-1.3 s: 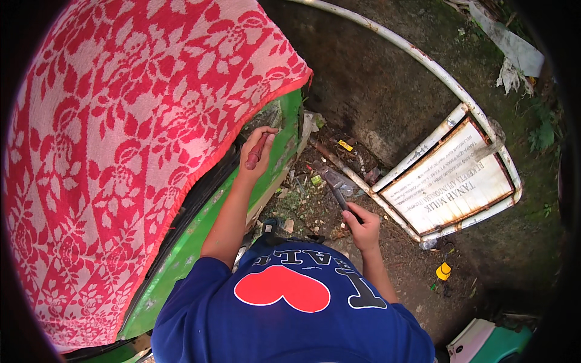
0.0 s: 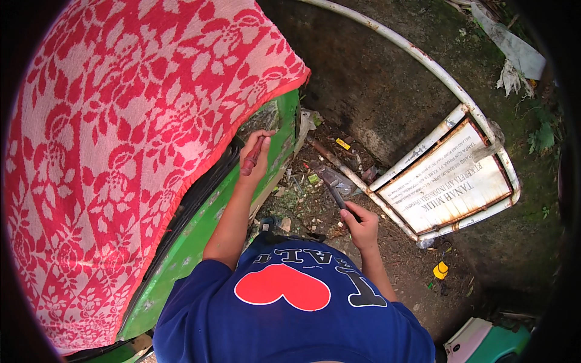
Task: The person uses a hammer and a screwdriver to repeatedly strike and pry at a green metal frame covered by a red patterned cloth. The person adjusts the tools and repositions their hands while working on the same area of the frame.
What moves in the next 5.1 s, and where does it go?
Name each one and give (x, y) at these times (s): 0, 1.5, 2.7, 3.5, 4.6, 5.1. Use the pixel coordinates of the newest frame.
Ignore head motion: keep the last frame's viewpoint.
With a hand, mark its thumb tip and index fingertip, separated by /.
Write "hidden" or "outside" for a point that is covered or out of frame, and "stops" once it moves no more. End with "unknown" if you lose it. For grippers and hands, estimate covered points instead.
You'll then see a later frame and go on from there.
red-handled screwdriver: (253, 155) (260, 150) (277, 145) (282, 142) (279, 164) (265, 180)
metal hammer with dark handle: (335, 194) (273, 193) (290, 193) (310, 185) (342, 192) (356, 196)
left hand: (268, 137)/(268, 134) (275, 135)/(273, 132) (284, 132)/(281, 129) (289, 129)/(283, 126) (289, 146)/(283, 143) (278, 163)/(275, 158)
right hand: (341, 212)/(341, 204) (309, 213)/(293, 196) (318, 220)/(309, 204) (327, 210)/(326, 194) (342, 212)/(346, 198) (349, 213)/(350, 197)

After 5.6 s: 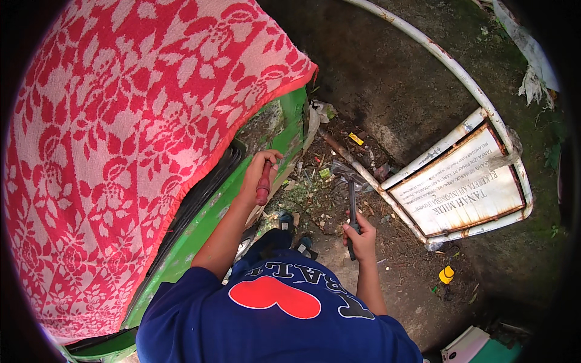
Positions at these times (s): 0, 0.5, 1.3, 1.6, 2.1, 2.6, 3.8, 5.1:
red-handled screwdriver: (264, 182) (266, 193) (266, 172) (260, 146) (244, 116) (252, 122) (265, 127) (321, 145)
metal hammer with dark handle: (352, 207) (360, 191) (363, 170) (376, 168) (379, 165) (375, 160) (363, 130) (381, 147)
left hand: (274, 166)/(271, 160) (280, 174)/(279, 168) (283, 153)/(273, 149) (276, 132)/(271, 130) (266, 114)/(262, 111) (272, 122)/(271, 119) (283, 124)/(284, 120) (326, 134)/(308, 137)
right hand: (343, 225)/(346, 210) (350, 208)/(354, 195) (358, 188)/(357, 174) (373, 186)/(370, 173) (378, 183)/(373, 170) (377, 179)/(371, 166) (376, 155)/(368, 131) (391, 171)/(385, 148)

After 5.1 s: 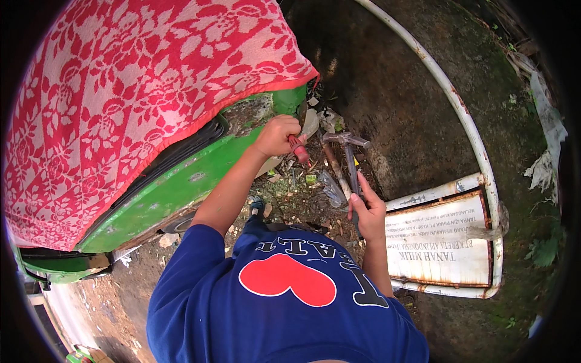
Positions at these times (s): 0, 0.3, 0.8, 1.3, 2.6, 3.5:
red-handled screwdriver: (297, 148) (295, 146) (294, 147) (293, 146) (301, 119) (242, 105)
metal hammer with dark handle: (351, 170) (351, 169) (350, 169) (349, 169) (379, 187) (348, 140)
left hand: (306, 139)/(288, 136) (302, 138)/(286, 135) (301, 141)/(286, 136) (300, 139)/(286, 136) (302, 120)/(292, 117) (260, 107)/(254, 113)
right hand: (352, 196)/(356, 173) (351, 196)/(354, 173) (350, 195)/(353, 172) (349, 194)/(353, 171) (355, 196)/(366, 176) (343, 168)/(349, 143)

